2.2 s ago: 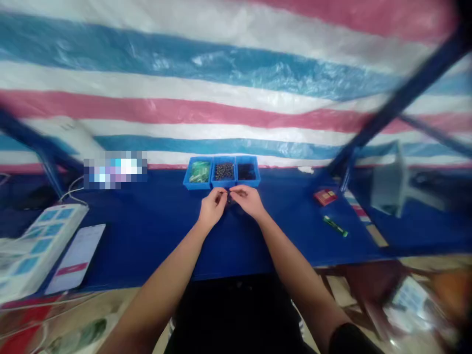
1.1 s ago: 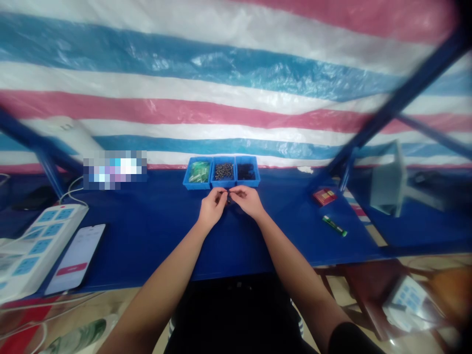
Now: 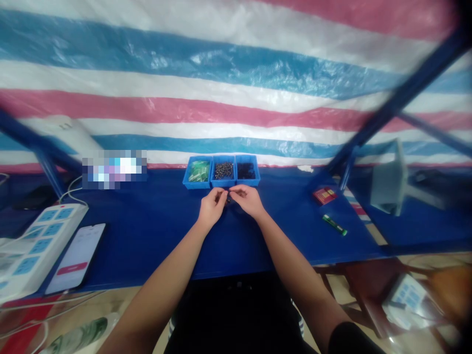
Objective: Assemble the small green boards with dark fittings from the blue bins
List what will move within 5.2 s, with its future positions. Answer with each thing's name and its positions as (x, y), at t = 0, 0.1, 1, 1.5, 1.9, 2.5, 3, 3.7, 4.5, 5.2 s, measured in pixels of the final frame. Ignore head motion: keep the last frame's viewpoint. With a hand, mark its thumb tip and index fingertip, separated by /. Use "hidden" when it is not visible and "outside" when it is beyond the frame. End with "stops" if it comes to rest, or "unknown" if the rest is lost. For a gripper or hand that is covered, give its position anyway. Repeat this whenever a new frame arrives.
small dark fitting: (228, 190) (229, 190) (228, 191) (229, 191) (227, 191) (228, 191) (246, 181) hidden hidden hidden
small dark fitting: hidden hidden hidden hidden hidden hidden hidden (229, 199) (229, 191) (228, 189)
right hand: (231, 194)/(230, 191) (231, 194)/(230, 191) (230, 194)/(229, 191) (232, 194)/(229, 191) (230, 195)/(229, 191) (231, 195)/(229, 191) (246, 181)/(247, 179) (230, 198)/(231, 197) (233, 193)/(231, 193) (230, 194)/(228, 189)

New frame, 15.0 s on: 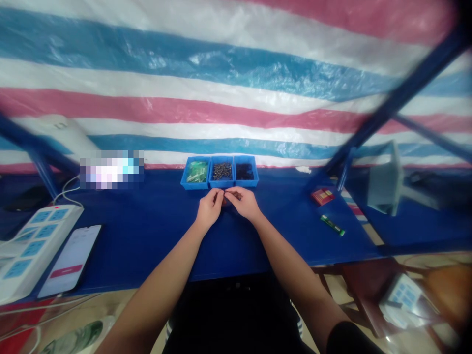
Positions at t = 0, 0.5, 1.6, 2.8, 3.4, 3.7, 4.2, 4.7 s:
small dark fitting: (224, 192) (225, 192) (225, 192) (226, 194) (230, 202) (228, 206) (228, 218) (230, 219)
left hand: (223, 194)/(225, 197) (224, 194)/(225, 198) (224, 194)/(225, 197) (225, 197)/(226, 199) (228, 207)/(230, 206) (225, 210)/(228, 208) (226, 222)/(228, 221) (229, 225)/(230, 222)
right hand: (228, 195)/(226, 193) (227, 196)/(225, 192) (227, 197)/(225, 192) (227, 200)/(225, 194) (232, 208)/(231, 203) (230, 211)/(229, 206) (232, 222)/(229, 219) (235, 223)/(232, 220)

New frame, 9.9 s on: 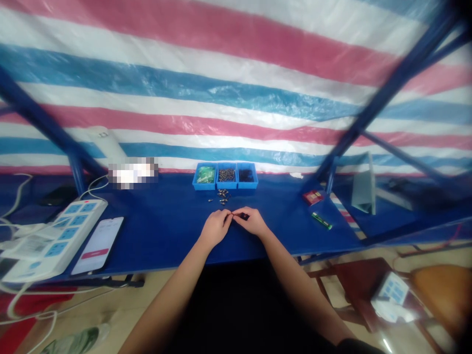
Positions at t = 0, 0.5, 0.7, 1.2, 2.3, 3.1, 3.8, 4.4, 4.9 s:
small dark fitting: (232, 213) (233, 213) (232, 213) (233, 192) hidden hidden hidden hidden hidden
left hand: (232, 216)/(232, 218) (232, 216)/(232, 219) (231, 216)/(231, 220) (230, 214)/(231, 218) (234, 201)/(235, 200) (229, 198)/(231, 198) stops
right hand: (235, 218)/(233, 215) (236, 217)/(233, 214) (235, 219)/(232, 215) (233, 193)/(232, 190) (238, 197)/(236, 198) (231, 204)/(231, 205) (230, 208)/(229, 208) (228, 207)/(227, 206) (231, 203)/(233, 206)

